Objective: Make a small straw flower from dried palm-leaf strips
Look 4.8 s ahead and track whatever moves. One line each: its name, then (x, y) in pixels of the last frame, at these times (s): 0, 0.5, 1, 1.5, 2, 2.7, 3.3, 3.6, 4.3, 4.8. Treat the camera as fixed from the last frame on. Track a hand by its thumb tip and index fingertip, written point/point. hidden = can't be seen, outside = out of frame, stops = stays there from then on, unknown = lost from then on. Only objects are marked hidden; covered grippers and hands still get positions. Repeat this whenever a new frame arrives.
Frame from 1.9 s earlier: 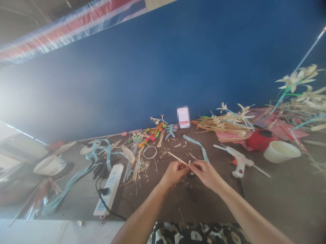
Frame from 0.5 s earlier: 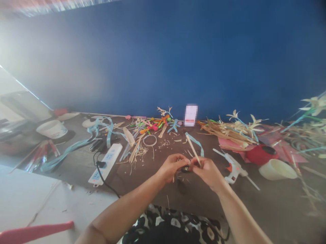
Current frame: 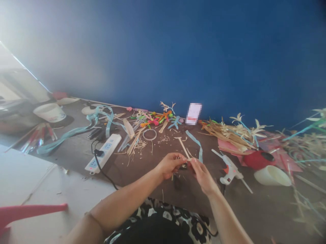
thin wooden stick: (187, 156) (187, 167) (227, 159) (200, 158) (201, 150) (194, 160) (197, 157) (198, 156) (182, 163) (192, 161)
small dried palm-leaf strip: (186, 161) (186, 164) (177, 159) (184, 162) (188, 152) (181, 159) (183, 158) (186, 162) (182, 164) (188, 163)
left hand: (187, 158)/(185, 161) (187, 164)/(185, 166) (179, 158)/(177, 162) (181, 160)/(182, 164) (174, 153)/(176, 155) (175, 151)/(176, 151) (184, 161)/(184, 165) (186, 165)/(185, 166) stops
right hand: (194, 159)/(191, 166) (190, 163)/(193, 177) (221, 157)/(219, 170) (191, 159)/(192, 162) (192, 150)/(192, 152) (182, 162)/(183, 165) (186, 160)/(186, 160) (189, 157)/(190, 161) (185, 162)/(189, 175) (198, 157)/(203, 172)

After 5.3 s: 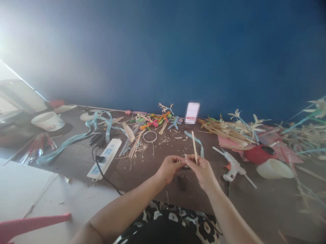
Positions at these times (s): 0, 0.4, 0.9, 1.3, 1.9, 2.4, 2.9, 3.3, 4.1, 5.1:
thin wooden stick: (191, 160) (188, 159) (185, 157) (187, 169) (198, 162) (203, 146) (199, 149) (193, 157) (182, 148) (214, 142)
small dried palm-leaf strip: (185, 159) (184, 165) (185, 158) (185, 164) (185, 161) (177, 160) (177, 157) (181, 156) (184, 149) (178, 145)
left hand: (186, 161)/(186, 163) (186, 165)/(183, 166) (183, 159)/(182, 161) (184, 164)/(183, 165) (183, 162)/(182, 163) (177, 161)/(178, 153) (180, 162)/(179, 151) (182, 160)/(181, 149) (182, 150)/(180, 152) (176, 146)/(175, 148)

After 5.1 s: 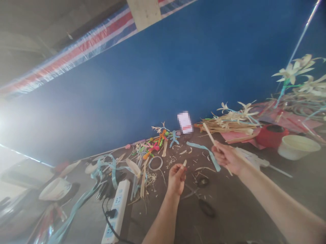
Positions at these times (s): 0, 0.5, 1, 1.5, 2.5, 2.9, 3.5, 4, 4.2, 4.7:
thin wooden stick: (216, 147) (197, 161) (197, 165) (186, 168) (200, 166) (199, 162) (201, 170) (189, 171) (195, 180) (200, 181)
small dried palm-leaf strip: (184, 164) (189, 168) (188, 166) (188, 168) (187, 166) (189, 170) (190, 170) (190, 169) (190, 173) (193, 173)
left hand: (183, 167)/(183, 169) (188, 169)/(187, 171) (188, 170)/(187, 168) (189, 170)/(189, 171) (188, 170)/(188, 170) (190, 173)/(188, 166) (188, 170)/(188, 173) (189, 172)/(189, 173) (190, 174)/(190, 175) (191, 175)/(191, 177)
right hand: (214, 145)/(214, 154) (192, 166)/(194, 168) (191, 167)/(192, 171) (190, 168)/(195, 178) (195, 162)/(196, 170) (193, 165)/(194, 169) (196, 161)/(195, 170) (191, 169)/(197, 184) (192, 171)/(199, 185) (196, 171)/(204, 182)

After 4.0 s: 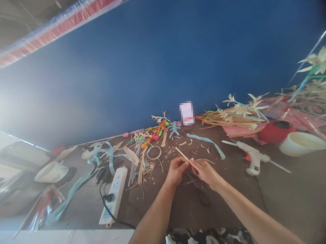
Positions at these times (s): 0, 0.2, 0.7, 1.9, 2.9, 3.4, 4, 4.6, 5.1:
thin wooden stick: (190, 161) (195, 170) (200, 171) (197, 159) (200, 175) (203, 163) (199, 150) (203, 155) (203, 159)
small dried palm-leaf strip: (191, 160) (190, 163) (193, 164) (194, 166) (191, 167) (192, 163) (186, 155) (192, 162) (191, 164)
left hand: (189, 162)/(189, 164) (190, 164)/(189, 165) (191, 165)/(191, 167) (195, 167)/(195, 168) (192, 168)/(195, 168) (191, 164)/(192, 166) (170, 152)/(183, 151) (190, 163)/(191, 162) (187, 160)/(193, 165)
right hand: (192, 160)/(196, 174) (193, 162)/(199, 176) (197, 162)/(204, 173) (199, 168)/(198, 169) (194, 165)/(204, 179) (194, 161)/(194, 160) (193, 154)/(192, 149) (194, 159)/(196, 161) (194, 163)/(196, 164)

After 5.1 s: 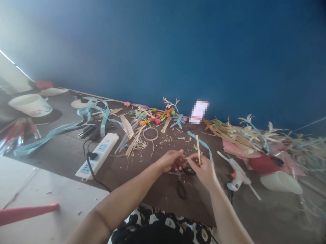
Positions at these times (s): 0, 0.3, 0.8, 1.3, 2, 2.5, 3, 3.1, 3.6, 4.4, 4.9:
thin wooden stick: (200, 159) (201, 159) (199, 160) (186, 158) (224, 161) (186, 156) (197, 158) (197, 157) (195, 156) (185, 155) (190, 168)
left hand: (184, 154)/(186, 160) (186, 159)/(185, 161) (186, 159)/(185, 160) (187, 159)/(185, 161) (186, 159)/(184, 161) (187, 158)/(185, 160) (187, 157)/(186, 160) (188, 159)/(187, 160) (187, 159)/(186, 160) (185, 154)/(183, 155) (188, 161)/(188, 163)
right hand: (190, 159)/(190, 160) (192, 159)/(190, 156) (193, 155)/(189, 158) (188, 158)/(188, 169) (218, 152)/(221, 167) (188, 158)/(186, 164) (191, 157)/(190, 156) (189, 157)/(189, 159) (189, 161)/(188, 162) (187, 155)/(184, 162) (189, 160)/(191, 172)

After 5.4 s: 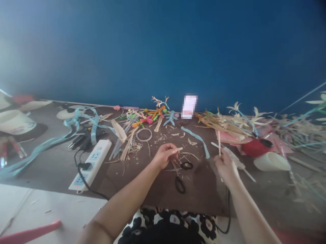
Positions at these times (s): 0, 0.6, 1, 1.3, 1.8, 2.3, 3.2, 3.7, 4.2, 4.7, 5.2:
thin wooden stick: (220, 155) (203, 145) stops
small dried palm-leaf strip: (179, 149) (175, 151) (174, 146) (172, 146) (173, 146) (174, 147) stops
black-handled scissors: (179, 171) (179, 171) (179, 171) (180, 174) (198, 165) (186, 163) stops
left hand: (177, 150)/(176, 151) (177, 152)/(175, 150) (174, 147)/(174, 148) (172, 144)/(172, 147) (172, 145)/(173, 148) (173, 148)/(173, 149) stops
right hand: (217, 155)/(217, 148) (180, 153)/(180, 156) (180, 161)/(184, 158) (187, 181)/(187, 173) (200, 173)/(201, 173) (189, 171)/(191, 168) stops

